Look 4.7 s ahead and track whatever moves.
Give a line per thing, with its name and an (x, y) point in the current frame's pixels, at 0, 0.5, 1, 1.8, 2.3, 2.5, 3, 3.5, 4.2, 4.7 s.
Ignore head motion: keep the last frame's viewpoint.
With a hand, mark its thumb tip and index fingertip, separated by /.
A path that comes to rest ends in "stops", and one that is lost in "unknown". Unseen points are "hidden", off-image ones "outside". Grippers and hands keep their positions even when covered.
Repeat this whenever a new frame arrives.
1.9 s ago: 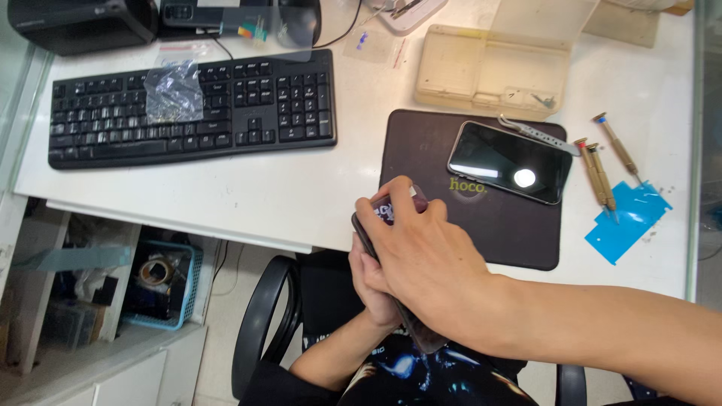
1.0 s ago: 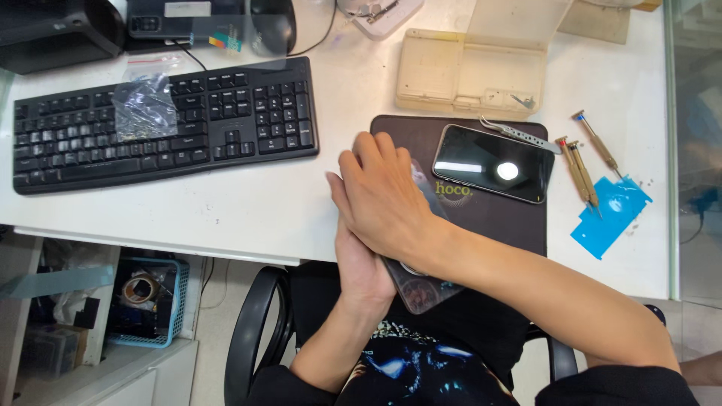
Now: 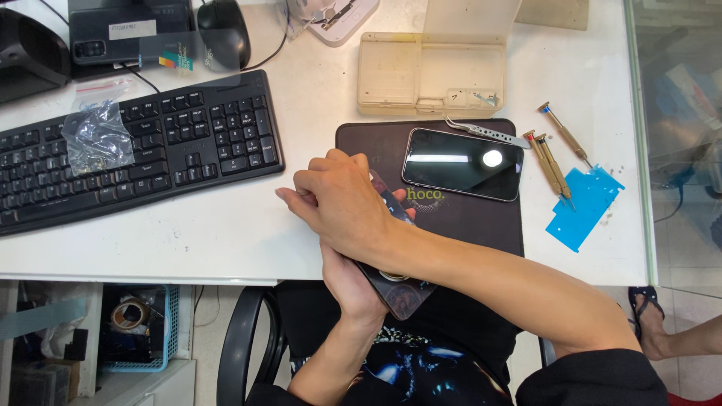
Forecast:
gold metal tin tray of tiny screws: (381, 246) (378, 253) (376, 241) (372, 233) (377, 235) (387, 236) (392, 230) (392, 227) (388, 219) (388, 219)
dark printed tin lid: (391, 237) (389, 243) (407, 240) (373, 183) (363, 188) (366, 192) hidden hidden hidden hidden
left hand: (326, 219)/(362, 183) (318, 221)/(347, 184) (306, 219)/(358, 191) (286, 223)/(331, 192) (348, 249)/(292, 176) (360, 278)/(345, 178) (375, 273)/(355, 185) (381, 269)/(353, 190) (399, 271)/(391, 215) (400, 264)/(398, 207)
right hand: (281, 197)/(310, 208) (286, 191)/(312, 204) (311, 156)/(342, 178) (375, 201)/(365, 153) (395, 209)/(371, 171) (395, 211)/(365, 175) (461, 232)/(446, 201) (403, 268)/(430, 205) (423, 271)/(428, 215) (554, 158)/(554, 151)

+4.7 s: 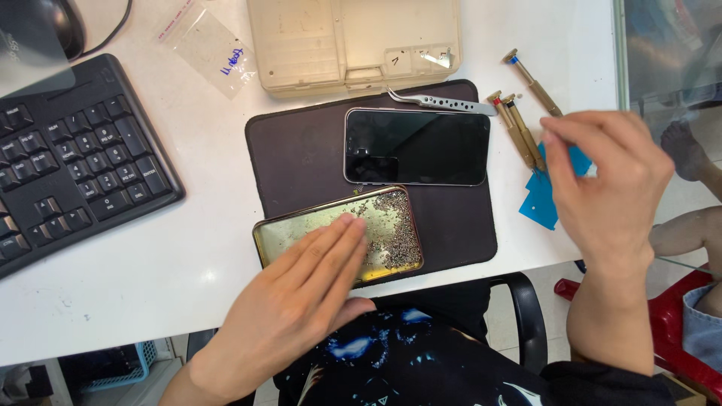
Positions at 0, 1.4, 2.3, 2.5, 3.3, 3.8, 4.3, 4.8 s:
brass screwdriver with red band: hidden hidden hidden hidden outside (522, 222) (502, 220) (474, 224)
left hand: (374, 307)/(360, 236) (411, 279)/(423, 230) (396, 309)/(408, 271) (396, 311)/(408, 271) (387, 293)/(389, 239) (405, 317)/(409, 244) (387, 302)/(374, 238) (382, 309)/(364, 249)
right hand: (554, 134)/(554, 125) (692, 173)/(694, 166) (593, 35)/(592, 40) (610, 37)/(608, 40) outside (491, 226)/(567, 157) (470, 228)/(531, 168) (442, 233)/(497, 176)

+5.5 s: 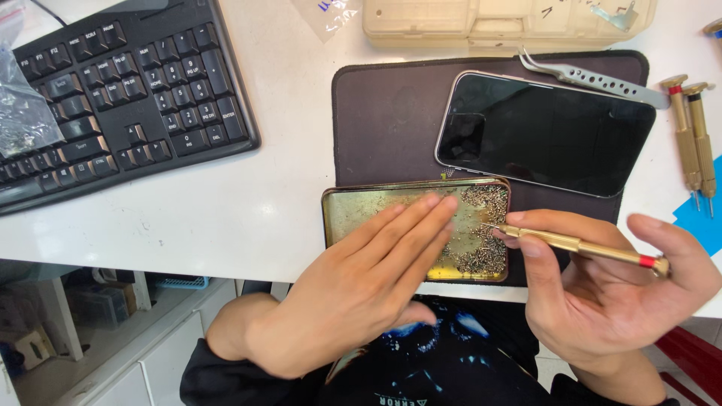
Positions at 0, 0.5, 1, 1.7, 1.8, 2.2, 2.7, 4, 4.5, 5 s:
brass screwdriver with red band: (578, 245) (537, 246) (561, 244) (554, 244) (546, 250) (544, 258) (533, 271) (532, 259) stops
left hand: (430, 329)/(444, 220) (420, 322)/(414, 222) (450, 312)/(447, 225) (465, 287)/(459, 214) (465, 288)/(459, 213) (452, 293)/(444, 219) (424, 260)/(440, 222) (466, 327)/(459, 258) (440, 269)/(430, 239) (404, 259)/(419, 227)
right hand: (528, 237)/(627, 208) (510, 241)/(585, 246) (535, 233)/(611, 249) (521, 231)/(567, 257) (516, 239)/(566, 270) (522, 253)/(577, 277) (515, 272)/(574, 287) (506, 264)/(553, 252) (520, 252)/(565, 245) (531, 256)/(575, 246)

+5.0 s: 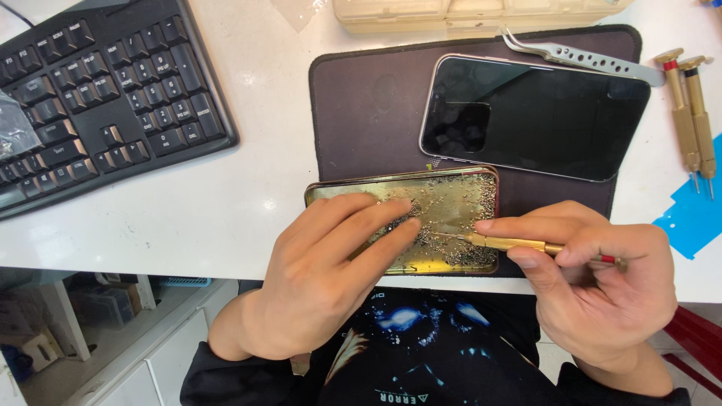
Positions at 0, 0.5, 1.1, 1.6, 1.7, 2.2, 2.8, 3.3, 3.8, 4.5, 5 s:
brass screwdriver with red band: (527, 246) (518, 258) (524, 250) (519, 259) (518, 253) (522, 245) (531, 255) (470, 265) (481, 264) (482, 264) (511, 252)
left hand: (392, 254)/(406, 221) (409, 298)/(407, 237) (396, 310)/(393, 238) (386, 305)/(376, 238) (404, 302)/(399, 232) (388, 290)/(375, 223) (350, 296)/(334, 226) (364, 324)/(352, 241) (341, 322)/(319, 230) (339, 254)/(351, 225) (325, 257)/(332, 218)
right hand: (523, 248)/(569, 236) (509, 258)/(556, 252) (519, 247)/(565, 243) (499, 258)/(547, 254) (509, 251)/(559, 249) (512, 238)/(563, 243) (527, 243)/(568, 244) (462, 270)/(492, 259) (466, 276)/(487, 277) (470, 271)/(499, 256) (502, 247)/(534, 258)

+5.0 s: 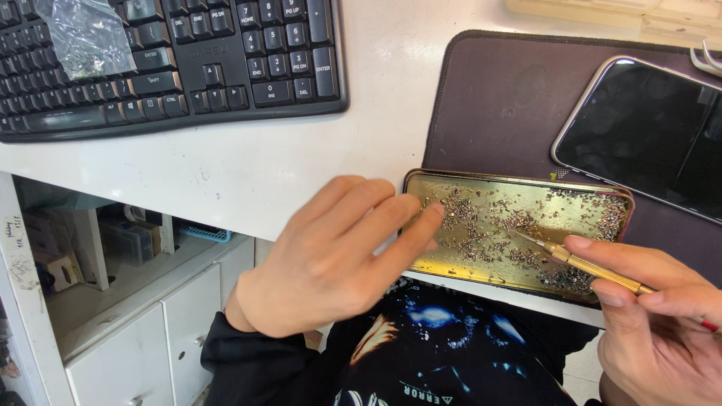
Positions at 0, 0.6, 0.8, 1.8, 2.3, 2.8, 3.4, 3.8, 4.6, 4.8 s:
brass screwdriver with red band: (613, 277) (618, 282) (619, 283) (614, 276) (613, 278) (611, 278) (613, 279) (651, 284) (669, 273) (668, 270)
left hand: (419, 246)/(441, 207) (432, 294)/(423, 212) (443, 305)/(435, 212) (468, 313)/(461, 215) (473, 314)/(490, 226) (458, 316)/(456, 241) (465, 327)/(456, 255) (476, 312)/(463, 230) (501, 315)/(522, 236) (500, 319)/(517, 240)
right hand: (603, 270)/(640, 289) (601, 277)/(651, 283) (603, 274)/(652, 281) (601, 273)/(646, 268) (598, 273)/(652, 273) (597, 275)/(651, 273) (602, 268)/(663, 272) (645, 275)/(702, 287) (661, 261)/outside (657, 258)/outside

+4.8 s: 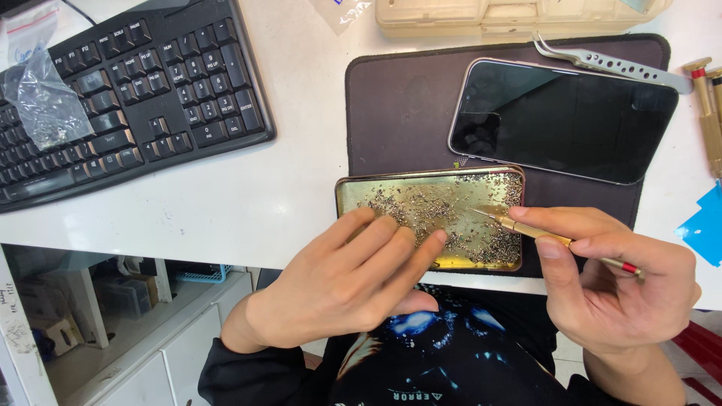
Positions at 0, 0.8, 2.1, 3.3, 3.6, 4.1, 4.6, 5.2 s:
left hand: (432, 308)/(433, 234) (435, 309)/(432, 235) (445, 309)/(451, 241) (426, 303)/(408, 202) (435, 308)/(427, 204) (434, 304)/(421, 203) (406, 303)/(379, 199) (411, 290)/(391, 196)

